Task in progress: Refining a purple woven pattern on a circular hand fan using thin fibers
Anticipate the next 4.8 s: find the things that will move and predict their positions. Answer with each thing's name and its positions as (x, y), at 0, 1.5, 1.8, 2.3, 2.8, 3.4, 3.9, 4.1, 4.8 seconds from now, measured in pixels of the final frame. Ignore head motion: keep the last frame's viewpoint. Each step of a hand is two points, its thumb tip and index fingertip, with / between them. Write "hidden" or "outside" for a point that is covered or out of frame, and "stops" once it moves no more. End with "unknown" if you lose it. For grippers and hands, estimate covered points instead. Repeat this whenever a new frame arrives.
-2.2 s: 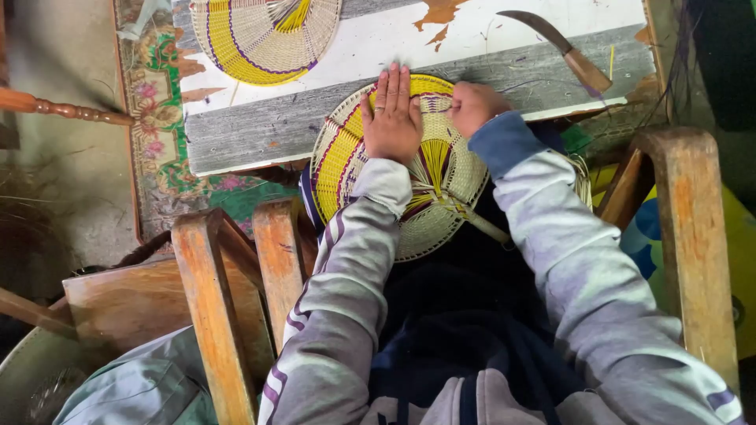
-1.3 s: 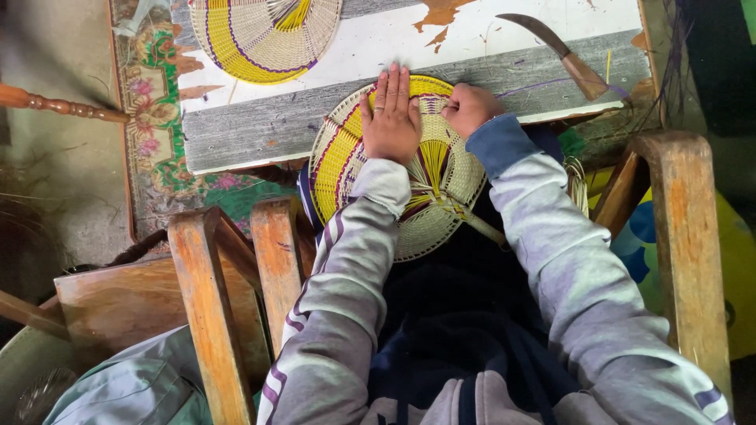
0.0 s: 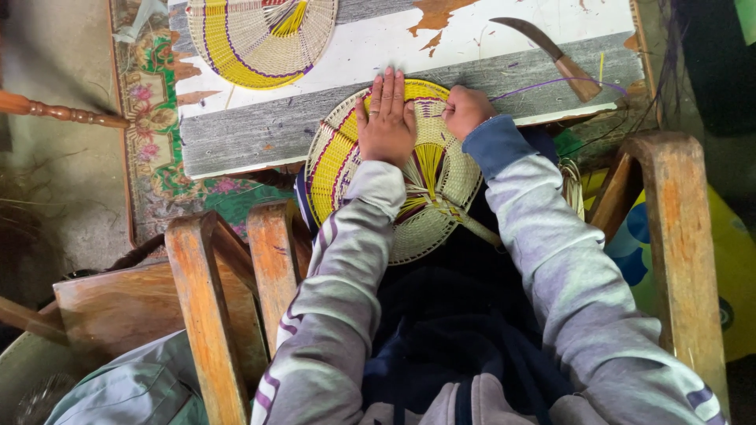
round woven fan with purple lettering: (397, 171) (385, 176) (388, 174) (388, 169) (387, 166) (378, 171) (348, 184) stops
thin purple fiber strand: (541, 84) (524, 84) (525, 81) (519, 99) (520, 107) (532, 122) (405, 142) (347, 140) (382, 177)
thin pale weaving stick: hidden hidden (425, 103) (428, 108) (493, 167) (460, 110) (465, 140) (514, 109) (417, 178)
left hand: (410, 104)/(399, 72) (414, 119)/(403, 82) (415, 119)/(404, 82) (418, 113)/(399, 74) (422, 112)/(401, 72) (408, 100)/(394, 68) (326, 149)/(328, 139) (133, 168)/(150, 173) (374, 178)/(372, 179)
right hand: (445, 109)/(452, 110) (431, 114)/(438, 114) (433, 115)/(436, 117) (433, 117)/(439, 119) (432, 124)/(434, 125) (451, 121)/(453, 122) (443, 140)/(441, 136) (498, 122)/(497, 118) (394, 177)/(397, 175)

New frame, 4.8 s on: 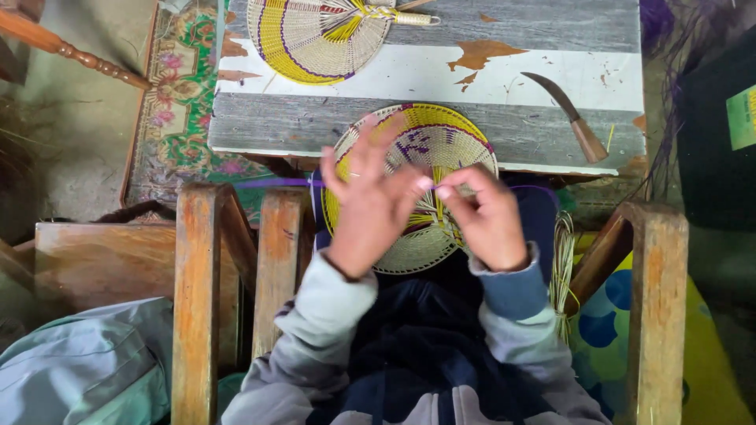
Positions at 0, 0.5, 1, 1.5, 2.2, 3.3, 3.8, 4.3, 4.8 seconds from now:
thin purple fiber strand: (432, 187) (452, 187) (444, 200) (438, 199) (425, 155) (429, 140) stops
thin pale weaving stick: (463, 195) (487, 191) (463, 192) (465, 192) hidden (539, 146) (532, 155) stops
left hand: (429, 185)/(425, 186) (399, 166)/(374, 131) (453, 203)/(452, 191) (441, 206)/(446, 200) (432, 156)/(427, 155) (437, 138)/(427, 143) stops
right hand: (442, 190)/(444, 189) (468, 183)/(468, 181) (452, 200)/(456, 196) (454, 203)/(457, 198) (477, 158)/(482, 164) (461, 140)/(465, 145) (455, 144)/(464, 140) stops

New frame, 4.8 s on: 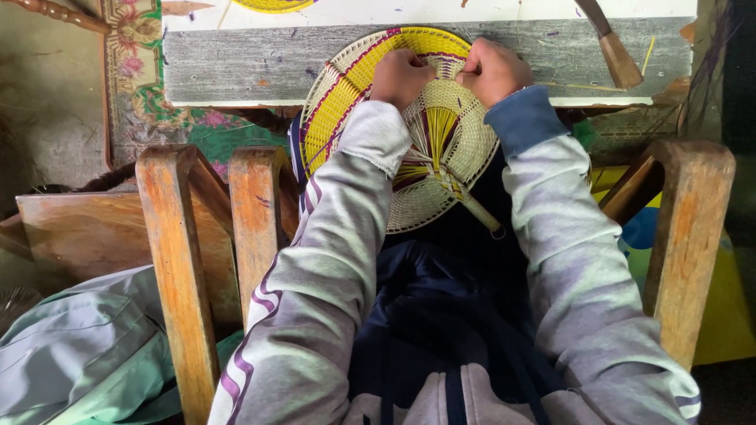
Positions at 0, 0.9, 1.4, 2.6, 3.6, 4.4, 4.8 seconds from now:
thin purple fiber strand: (433, 70) (437, 68) (439, 63) (433, 72) (434, 74) (435, 69) (443, 55)
thin pale weaving stick: (549, 85) (541, 93) (541, 89) (535, 97) (534, 84) (533, 108) (532, 107)
left hand: (432, 71)/(420, 77) (435, 69)/(418, 80) (445, 61)/(438, 67) (435, 75)/(415, 79) (430, 76)/(422, 68) (435, 78)/(420, 69) (437, 56)/(449, 50)
right hand: (456, 75)/(471, 71) (450, 80)/(463, 79) (445, 62)/(449, 59) (465, 86)/(470, 80) (471, 89)/(477, 82) (437, 77)/(458, 73) (455, 72)/(462, 74)

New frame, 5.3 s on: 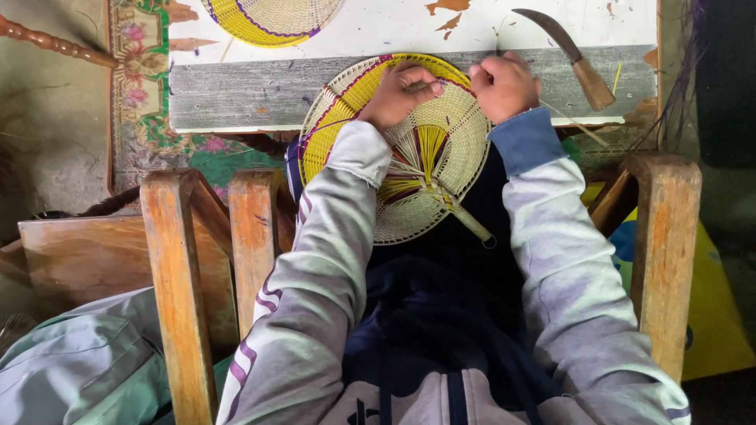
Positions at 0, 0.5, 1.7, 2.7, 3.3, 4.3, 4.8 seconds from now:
thin purple fiber strand: (437, 85) (437, 84) (437, 83) (439, 84) (438, 84) (440, 93) (447, 101)
thin pale weaving stick: (549, 107) (541, 105) (530, 113) (535, 114) (535, 113) (531, 134) (496, 89)
left hand: (443, 91)/(438, 93) (441, 90)/(434, 91) (440, 90)/(429, 91) (435, 99)/(427, 92) (437, 103)/(428, 87) (420, 82)/(436, 77) (438, 123)/(430, 83)
right hand: (477, 66)/(483, 84) (453, 96)/(468, 98) (445, 96)/(462, 99) (456, 98)/(472, 98) (456, 95)/(473, 96) (438, 103)/(457, 100) (491, 99)/(503, 100)

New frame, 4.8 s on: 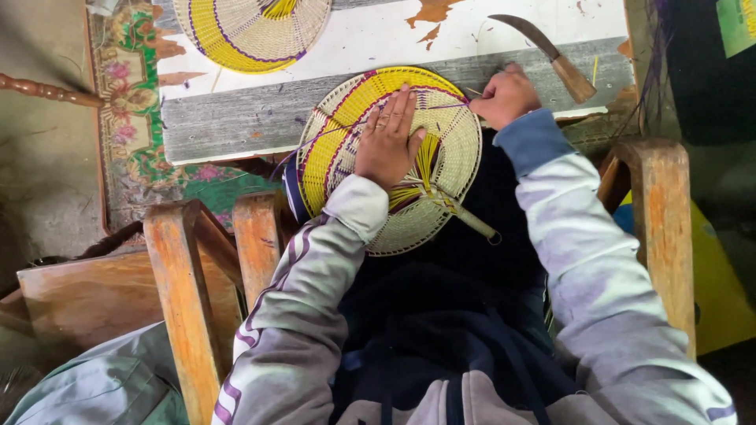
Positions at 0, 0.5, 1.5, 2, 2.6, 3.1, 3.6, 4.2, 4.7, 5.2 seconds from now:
thin purple fiber strand: (431, 109) (439, 98) (435, 110) (453, 103) (495, 85) (451, 104) (433, 108) (433, 107) (453, 105) (556, 91)
thin pale weaving stick: (477, 93) hidden hidden hidden hidden hidden hidden hidden hidden (582, 158)
left hand: (424, 131)/(413, 93) (430, 147)/(413, 88) (390, 120)/(394, 97) (384, 141)/(397, 99) (385, 141)/(398, 100) stops
right hand: (473, 103)/(484, 103) (444, 116)/(436, 114) (435, 115)/(454, 107) (470, 106)/(465, 107) (461, 99)/(469, 97) (432, 105)/(443, 105) (420, 110)/(432, 106) (423, 106)/(438, 106) (438, 112)/(452, 113) (470, 98)/(481, 107)

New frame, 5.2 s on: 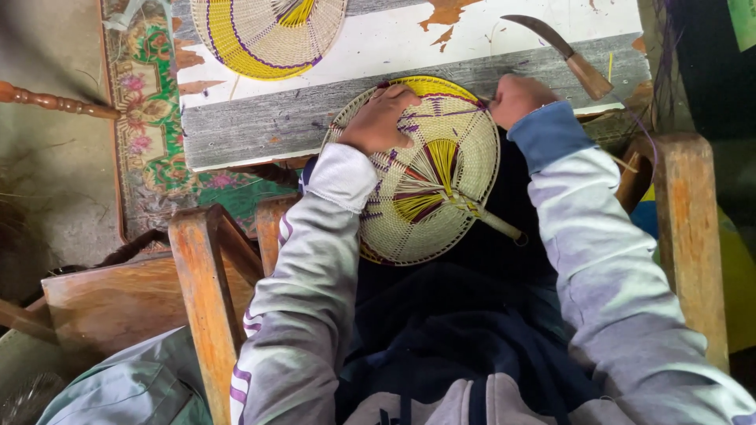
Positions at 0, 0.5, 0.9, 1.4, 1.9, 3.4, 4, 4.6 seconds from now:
thin purple fiber strand: (579, 90) (544, 107) (550, 87) (567, 83) (621, 93) (678, 72) (664, 105) (625, 102)
thin pale weaving stick: (608, 156) (570, 157) (543, 158) hidden hidden hidden hidden hidden
left hand: (411, 145)/(419, 107) (442, 134)/(435, 101) (443, 131)/(438, 98) (445, 129)/(438, 95) (445, 129)/(438, 95) (435, 115)/(418, 103) (424, 119)/(417, 108) (427, 115)/(418, 103)
right hand: (491, 100)/(502, 109) (471, 111)/(478, 111) (454, 111)/(459, 110) (452, 108)/(459, 105) (451, 110)/(458, 106) (452, 102)/(474, 104) (452, 111)/(465, 106) (445, 113)/(452, 109)

